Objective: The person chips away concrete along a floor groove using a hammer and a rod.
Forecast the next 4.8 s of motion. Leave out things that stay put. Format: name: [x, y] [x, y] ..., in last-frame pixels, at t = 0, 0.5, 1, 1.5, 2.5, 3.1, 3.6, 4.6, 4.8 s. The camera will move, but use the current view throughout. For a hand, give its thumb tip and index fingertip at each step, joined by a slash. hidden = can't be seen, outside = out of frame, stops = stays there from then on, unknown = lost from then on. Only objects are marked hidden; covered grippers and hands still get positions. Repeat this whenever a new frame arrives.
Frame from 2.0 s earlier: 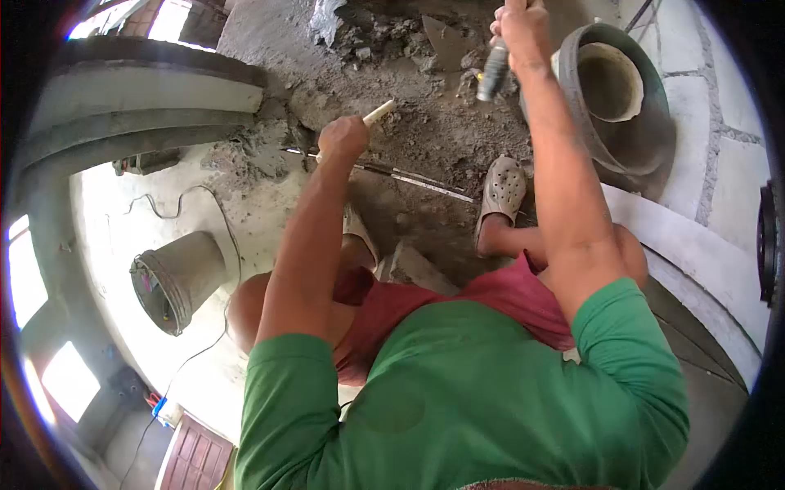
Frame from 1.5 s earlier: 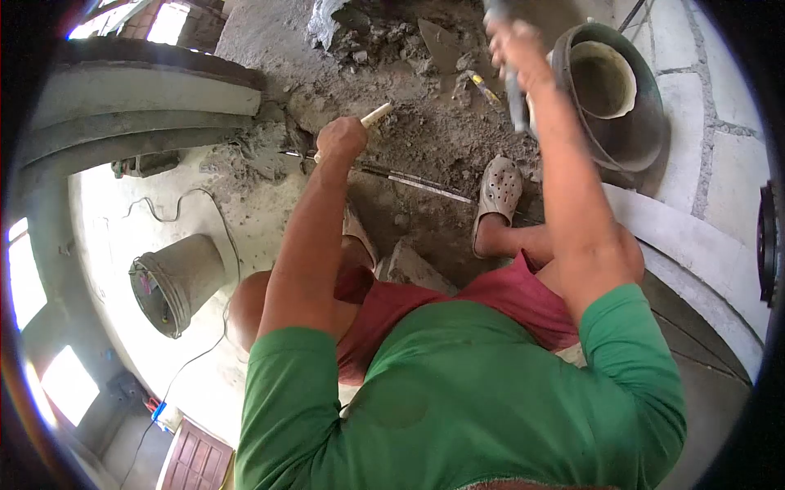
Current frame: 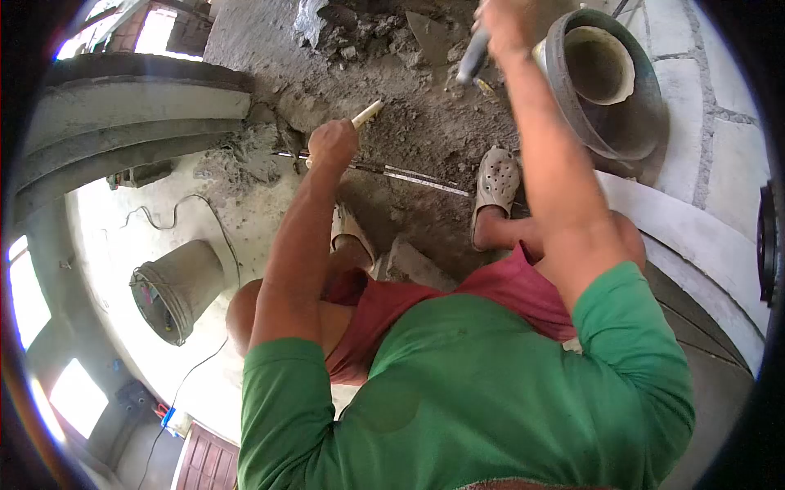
claw hammer with grey wrapped handle: [476, 51] [517, 45] [477, 44] [452, 77] [468, 133] [481, 138] [455, 144] stops
cream-coloured chisel rod: [353, 124] [353, 123] [351, 123] [350, 122] [341, 150] [301, 174] [164, 199] [152, 216] [158, 199]
left hand: [350, 130]/[346, 134] [349, 130]/[344, 131] [348, 128]/[345, 130] [348, 131]/[345, 132] [342, 165]/[335, 170] [305, 176]/[324, 181] [158, 219]/[201, 196] [145, 238]/[180, 209] [154, 224]/[190, 206]
right hand: outside outside/[496, 4] [462, 54]/[471, 57] [452, 99]/[460, 98] [460, 149]/[467, 161] [478, 158]/[490, 169] [379, 160]/[355, 137] [405, 168]/[398, 161] [413, 156]/[414, 157]

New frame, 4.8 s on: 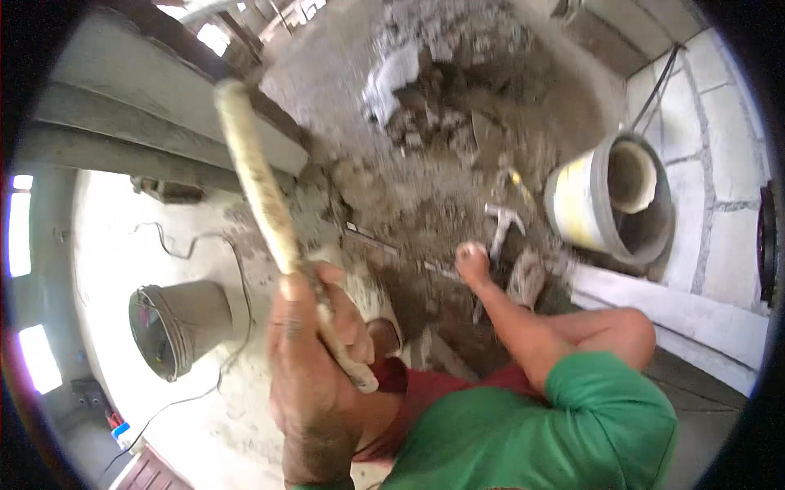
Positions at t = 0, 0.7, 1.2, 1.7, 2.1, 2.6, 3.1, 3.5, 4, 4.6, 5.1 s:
claw hammer with grey wrapped handle: [498, 243] [498, 243] [498, 247] [481, 215] [492, 255] [536, 181] [504, 187] [548, 177] [564, 179] [545, 168] [555, 162]
cream-coloured chisel rod: [290, 251] [309, 262] [324, 250] [320, 240] [385, 217] [445, 202] [453, 187] [456, 185] [451, 188] [446, 201] [442, 204]
left hand: [280, 280]/[333, 274] [291, 273]/[346, 260] [307, 259]/[351, 249] [307, 248]/[350, 238] [390, 237]/[382, 238] [443, 210]/[430, 209] [447, 193]/[441, 192] [453, 187]/[446, 187] [447, 193]/[442, 189] [441, 205]/[436, 203] [437, 209]/[430, 210]
right hand: [460, 253]/[459, 253] [494, 169]/[499, 178] [483, 257]/[491, 256] [489, 231]/[493, 227] [495, 272]/[504, 267] [529, 195]/[531, 189] [511, 191]/[516, 170] [548, 142]/[552, 132] [550, 138]/[556, 125] [533, 169]/[544, 156] [543, 158]/[550, 151]

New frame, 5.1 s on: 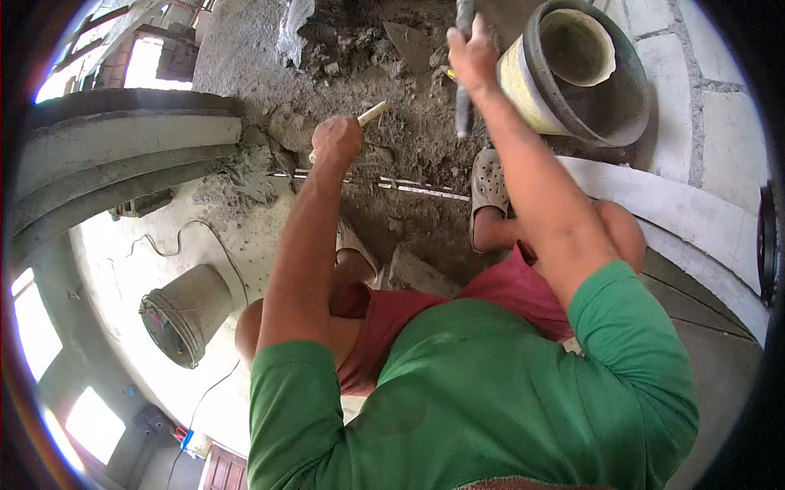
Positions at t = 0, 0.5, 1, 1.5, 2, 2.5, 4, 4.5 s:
claw hammer with grey wrapped handle: [465, 43] [462, 48] [458, 50] [438, 116] [443, 46] [404, 97] [470, 37] [433, 21]
cream-coloured chisel rod: [358, 122] [358, 124] [356, 135] [323, 133] [330, 111] [341, 102] [327, 106] [326, 105]
left hand: [353, 129]/[349, 133] [353, 131]/[351, 133] [354, 139]/[351, 141] [324, 146]/[318, 147] [327, 119]/[322, 119] [333, 107]/[330, 107] [321, 113]/[320, 113] [321, 112]/[319, 110]
right hand: [446, 43]/[458, 33] [446, 53]/[465, 38] [443, 63]/[457, 46] [434, 129]/[444, 108] [441, 42]/[439, 48] [401, 92]/[409, 97] [429, 1]/[437, 11] [429, 37]/[439, 34]

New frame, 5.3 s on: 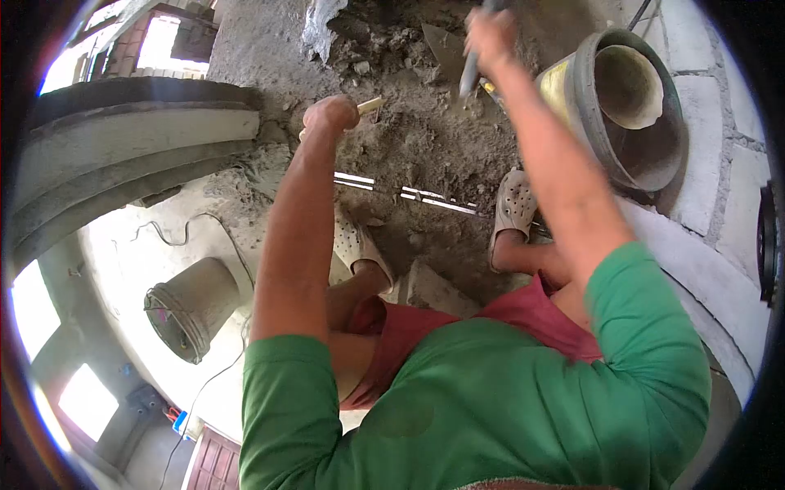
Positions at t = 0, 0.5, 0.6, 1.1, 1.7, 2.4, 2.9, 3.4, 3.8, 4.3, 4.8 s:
claw hammer with grey wrapped handle: [475, 55] [488, 40] [452, 50] [512, 30] [426, 137] [378, 71] [471, 95] [421, 148] [515, 68] [403, 151] [415, 119]
cream-coloured chisel rod: [355, 111] [354, 112] [352, 112] [353, 122] [333, 112] [362, 113] [326, 112] [326, 112] [347, 119] [346, 114] [341, 117]
left hand: [349, 119]/[346, 118] [347, 120]/[345, 118] [347, 121]/[345, 118] [350, 128]/[344, 128] [330, 112]/[327, 112] [355, 128]/[351, 126] [317, 117]/[313, 117] [312, 117]/[309, 117] [336, 125]/[331, 126] stops
right hand: [468, 27]/[470, 32] [476, 8]/[483, 15] [452, 65]/[459, 68] outside [415, 151]/[418, 154] [409, 92]/[407, 83] [464, 107]/[473, 109] [425, 147]/[439, 150] [508, 23]/[505, 40] [399, 154]/[401, 168] [405, 129]/[410, 144]

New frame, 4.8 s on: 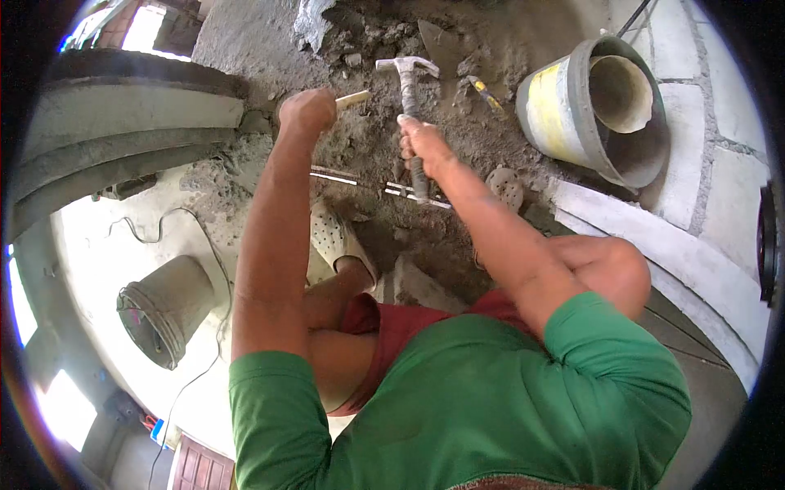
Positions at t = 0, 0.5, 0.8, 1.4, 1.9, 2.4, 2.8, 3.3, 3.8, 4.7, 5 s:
claw hammer with grey wrapped handle: [411, 110] [411, 175] [364, 183] [377, 160] [399, 123] [402, 78] [419, 89] [449, 166] [431, 143] [453, 156] [464, 154]
cream-coloured chisel rod: [335, 104] [344, 101] [340, 103] [343, 100] [341, 99] [341, 76] [329, 47] [331, 175] [182, 197] [169, 163] [202, 152]
left hand: [326, 111]/[324, 111] [345, 118]/[338, 116] [330, 110]/[327, 108] [330, 106]/[329, 105] [331, 107]/[330, 108] [329, 91]/[329, 79] [317, 59]/[314, 55] [318, 193]/[317, 198] [182, 214]/[200, 216] [180, 183]/[177, 173] [207, 167]/[196, 162]
right hand: [400, 120]/[404, 135] [414, 193]/[425, 206] [388, 195]/[396, 186] [403, 159]/[412, 146] [414, 125]/[428, 114] [417, 89]/[436, 85] [436, 106]/[458, 107] [450, 175]/[457, 198] [432, 149]/[442, 171] [464, 172]/[478, 172] [471, 168]/[486, 177]

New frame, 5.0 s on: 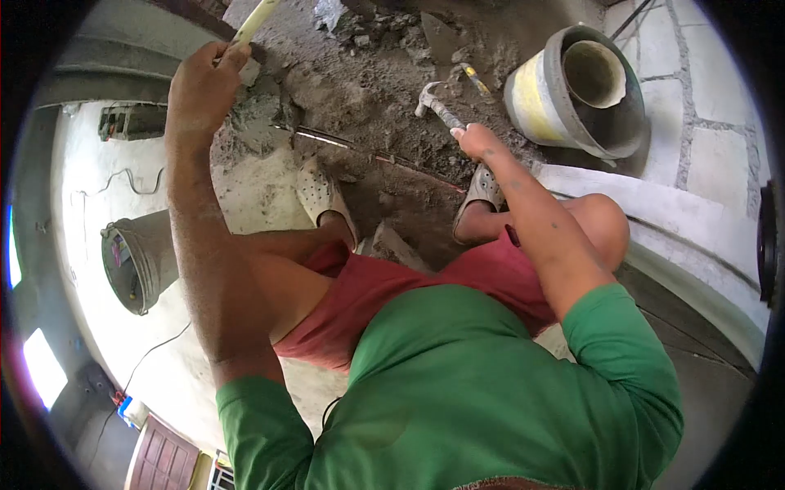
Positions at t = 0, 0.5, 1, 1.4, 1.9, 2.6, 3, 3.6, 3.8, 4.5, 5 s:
claw hammer with grey wrapped handle: [449, 119] [439, 114] [445, 119] [460, 53] [453, 53] [478, 51] [465, 51] [482, 40] [521, 38] [496, 48] [481, 48]
cream-coloured chisel rod: [240, 39] [285, 30] [347, 83] [354, 85] [354, 91] [356, 90] [358, 89] [358, 85] [369, 72] [365, 79] [364, 78]
left hand: [243, 43]/[231, 52] [289, 35]/[271, 44] [341, 89]/[330, 91] [349, 94]/[341, 94] [350, 99]/[342, 100] [348, 98]/[342, 102] [350, 97]/[343, 101] [352, 90]/[346, 92] [359, 82]/[353, 82] stops
right hand: [454, 130]/[468, 143] [442, 125]/[455, 129] [447, 136]/[454, 138] [454, 49]/[459, 59] [445, 47]/[451, 60] [467, 30]/[472, 44] [460, 53]/[471, 61] [474, 36]/[481, 47] outside [481, 29]/[482, 48] [474, 46]/[479, 57]

